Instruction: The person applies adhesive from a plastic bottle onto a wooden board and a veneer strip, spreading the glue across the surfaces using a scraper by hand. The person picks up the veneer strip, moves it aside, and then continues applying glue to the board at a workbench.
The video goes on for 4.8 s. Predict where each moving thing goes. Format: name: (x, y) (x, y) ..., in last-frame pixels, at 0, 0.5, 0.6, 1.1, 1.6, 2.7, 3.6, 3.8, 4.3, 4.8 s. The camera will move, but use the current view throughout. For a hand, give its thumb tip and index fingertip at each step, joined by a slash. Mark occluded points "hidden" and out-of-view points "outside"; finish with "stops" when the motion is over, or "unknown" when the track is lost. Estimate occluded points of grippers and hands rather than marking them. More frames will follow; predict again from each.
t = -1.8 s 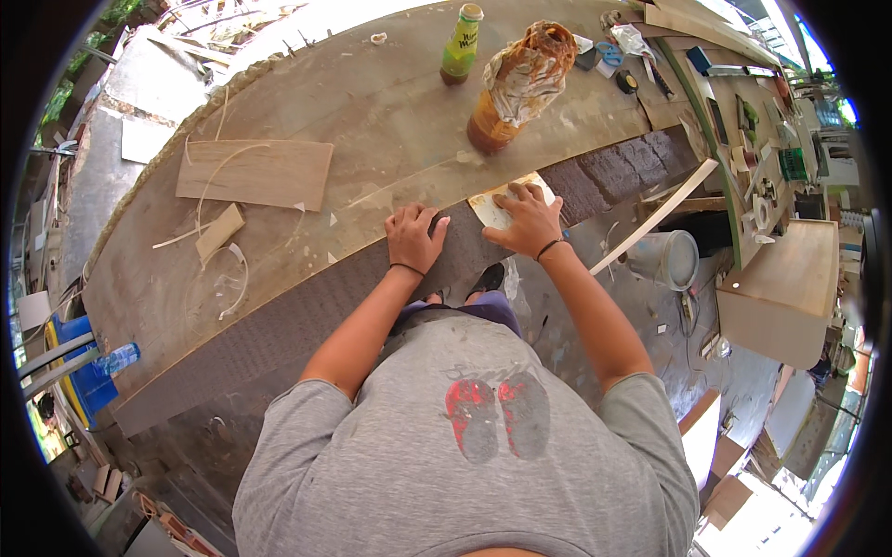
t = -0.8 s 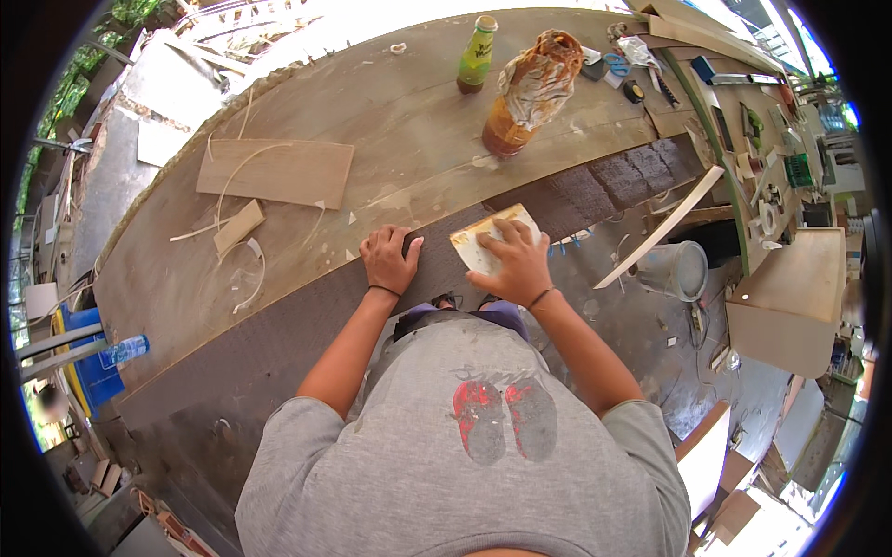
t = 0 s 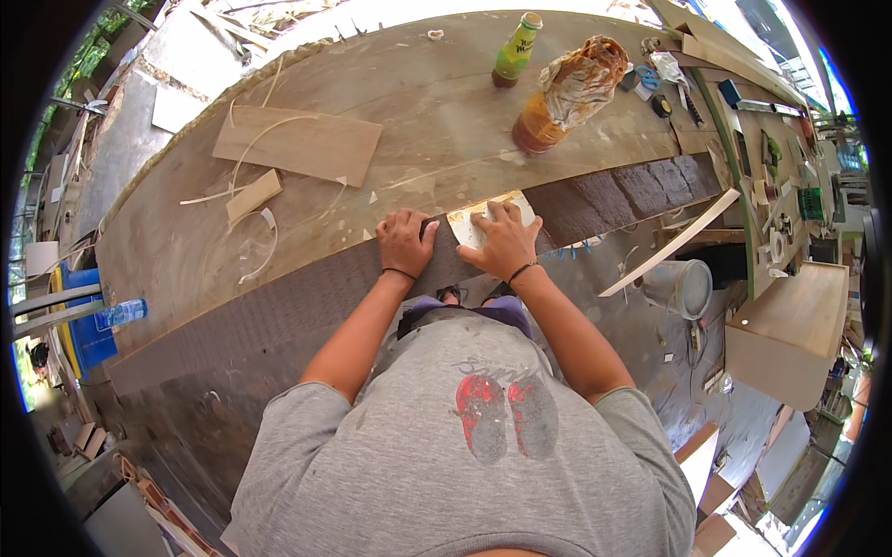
white glue-stained scraper: (489, 221) (493, 218) (500, 223) (544, 284) (517, 292) (446, 235) (491, 298) (467, 293) (395, 253) (392, 252)
left hand: (434, 224)/(425, 218) (434, 224)/(425, 218) (433, 223)/(425, 218) (423, 220)/(413, 210) (368, 242)/(351, 230) (387, 251)/(371, 238) (385, 250)/(371, 236) (376, 253)/(362, 238) (347, 261)/(338, 249) (349, 261)/(340, 249)
right hand: (464, 251)/(477, 219) (467, 249)/(481, 221) (474, 255)/(488, 229) (525, 306)/(536, 281) (510, 313)/(512, 281) (423, 267)/(438, 235) (480, 317)/(496, 292) (445, 324)/(464, 293) (371, 289)/(384, 252) (367, 283)/(384, 251)

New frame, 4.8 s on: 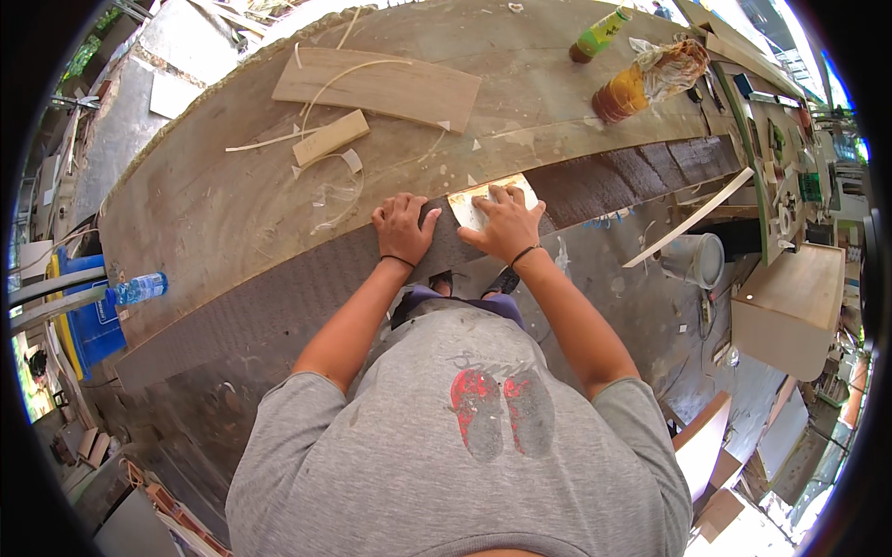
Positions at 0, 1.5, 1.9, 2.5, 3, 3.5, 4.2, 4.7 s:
white glue-stained scraper: (491, 202) (506, 255) (505, 288) (600, 166) (616, 209) (596, 275) (468, 239) (465, 252)
left hand: (437, 213)/(424, 201) (391, 219)/(375, 209) (378, 218)/(362, 219) (376, 216)/(359, 218) (373, 214)/(356, 218) (376, 212)/(358, 217) (363, 232)/(350, 227) (372, 232)/(360, 227)
right hand: (465, 233)/(479, 203) (486, 283)/(500, 249) (494, 317)/(499, 279) (586, 190)/(592, 161) (613, 233)/(615, 211) (611, 278)/(586, 261) (445, 272)/(461, 238) (443, 288)/(460, 250)

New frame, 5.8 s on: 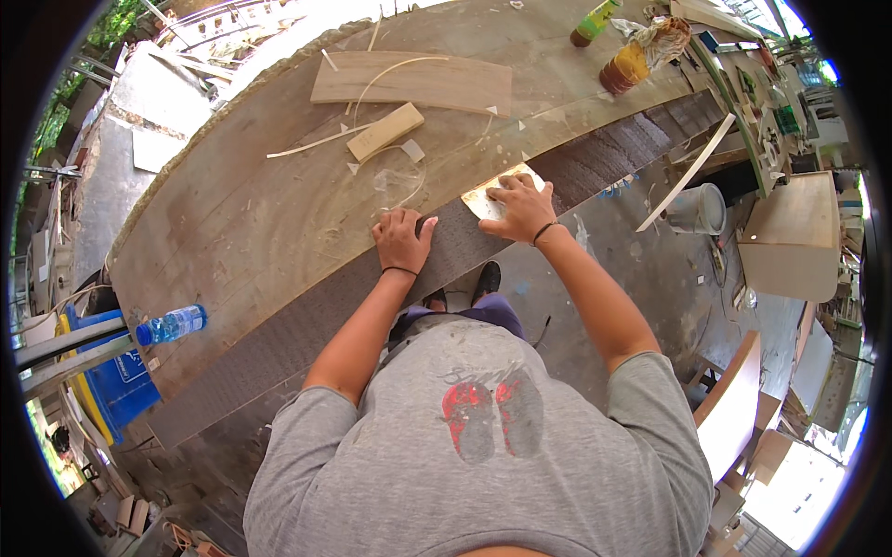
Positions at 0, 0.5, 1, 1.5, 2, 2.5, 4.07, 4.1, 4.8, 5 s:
white glue-stained scraper: (502, 194) (547, 232) (475, 227) (461, 231) (457, 215) (498, 244) (676, 291) (677, 289) (667, 221) (631, 233)
plastic bottle of amber glue with wrapped top: (643, 56) (643, 56) (643, 56) (643, 56) (643, 56) hidden (643, 48) (632, 46) (627, 177) (521, 374)
left hand: (433, 220)/(418, 219) (431, 219)/(417, 217) (400, 238)/(390, 229) (391, 238)/(386, 238) (392, 236)/(386, 237) (389, 236)/(384, 237) (655, 66)/(611, 15) (652, 66)/(611, 15) (626, 174)/(525, 106) (531, 348)/(438, 308)
right hand: (486, 227)/(492, 195) (531, 265)/(542, 243) (457, 265)/(464, 227) (440, 266)/(447, 229) (437, 252)/(446, 217) (480, 281)/(490, 254) (705, 306)/(683, 275) (706, 303)/(683, 273) (703, 224)/(669, 199) (674, 220)/(629, 204)

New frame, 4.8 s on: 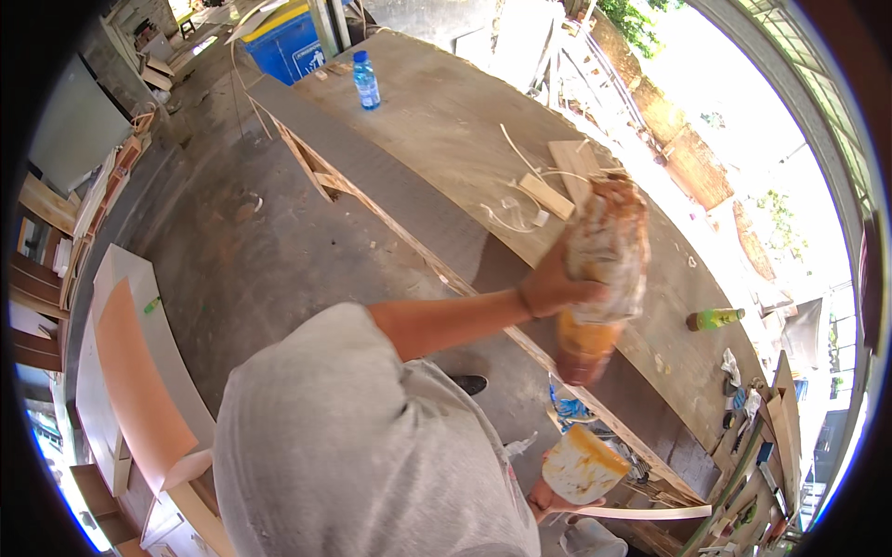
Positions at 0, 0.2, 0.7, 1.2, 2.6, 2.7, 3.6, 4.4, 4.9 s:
white glue-stained scraper: (584, 466) (556, 428) (489, 361) (517, 331) (520, 317) (514, 310) (395, 197) (430, 245) (470, 261)
plastic bottle of amber glue with wrapped top: (602, 278) (418, 252) (312, 218) (331, 177) (359, 145) (331, 139) (340, 84) (398, 82) (399, 82)
left hand: (605, 300)/(603, 223) (435, 300)/(444, 222) (340, 229)/(358, 194) (333, 199)/(348, 165) (359, 174)/(387, 146) (333, 164)/(356, 135) (339, 129)/(360, 89) (403, 111)/(404, 82) (357, 218)/(397, 171)
right hand: (601, 501)/(605, 457) (591, 460)/(581, 412) (538, 397)/(519, 341) (559, 366)/(543, 314) (560, 357)/(547, 304) (556, 346)/(541, 297) (378, 204)/(401, 198) (402, 242)/(436, 249) (440, 258)/(472, 260)

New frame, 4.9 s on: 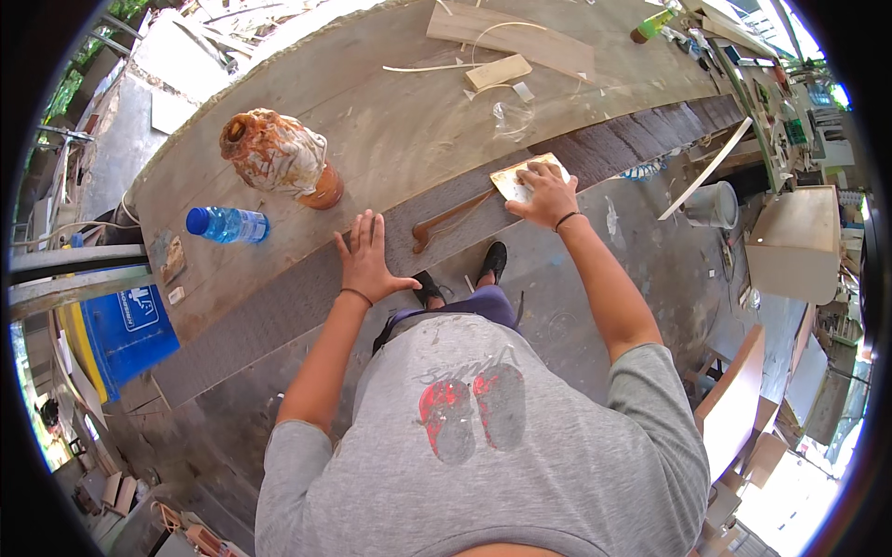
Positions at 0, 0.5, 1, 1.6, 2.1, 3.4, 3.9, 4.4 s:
white glue-stained scraper: (528, 180) (525, 169) (519, 169) (536, 180) (525, 209) (478, 193) (480, 187) (519, 215)
right hand: (512, 208)/(521, 177) (509, 200)/(516, 168) (502, 198)/(510, 166) (524, 210)/(529, 186) (518, 243)/(523, 212) (458, 221)/(468, 190) (461, 220)/(470, 190) (501, 245)/(510, 221)

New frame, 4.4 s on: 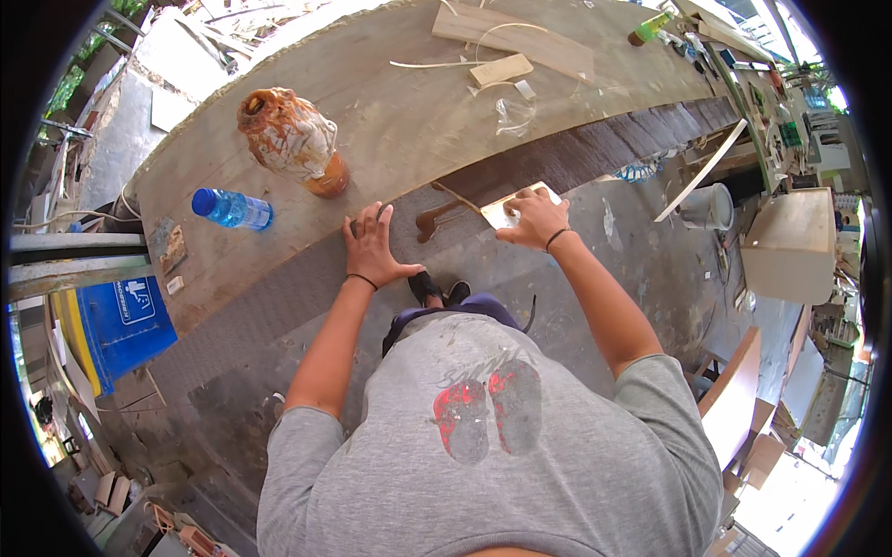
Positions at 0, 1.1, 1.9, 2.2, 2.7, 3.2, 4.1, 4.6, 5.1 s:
white glue-stained scraper: (519, 207) (436, 216) (430, 204) (443, 207) (440, 201) (496, 240) (388, 232) (384, 224) (413, 233)
left hand: (419, 268)/(388, 206) (363, 299)/(335, 237) (365, 300)/(339, 240) stops
right hand: (501, 236)/(509, 214) (416, 250)/(425, 214) (412, 236)/(423, 204) (425, 240)/(434, 209) (425, 234)/(432, 201) (476, 274)/(488, 252) (368, 270)/(379, 235) (363, 260)/(378, 227) (393, 268)/(411, 244)

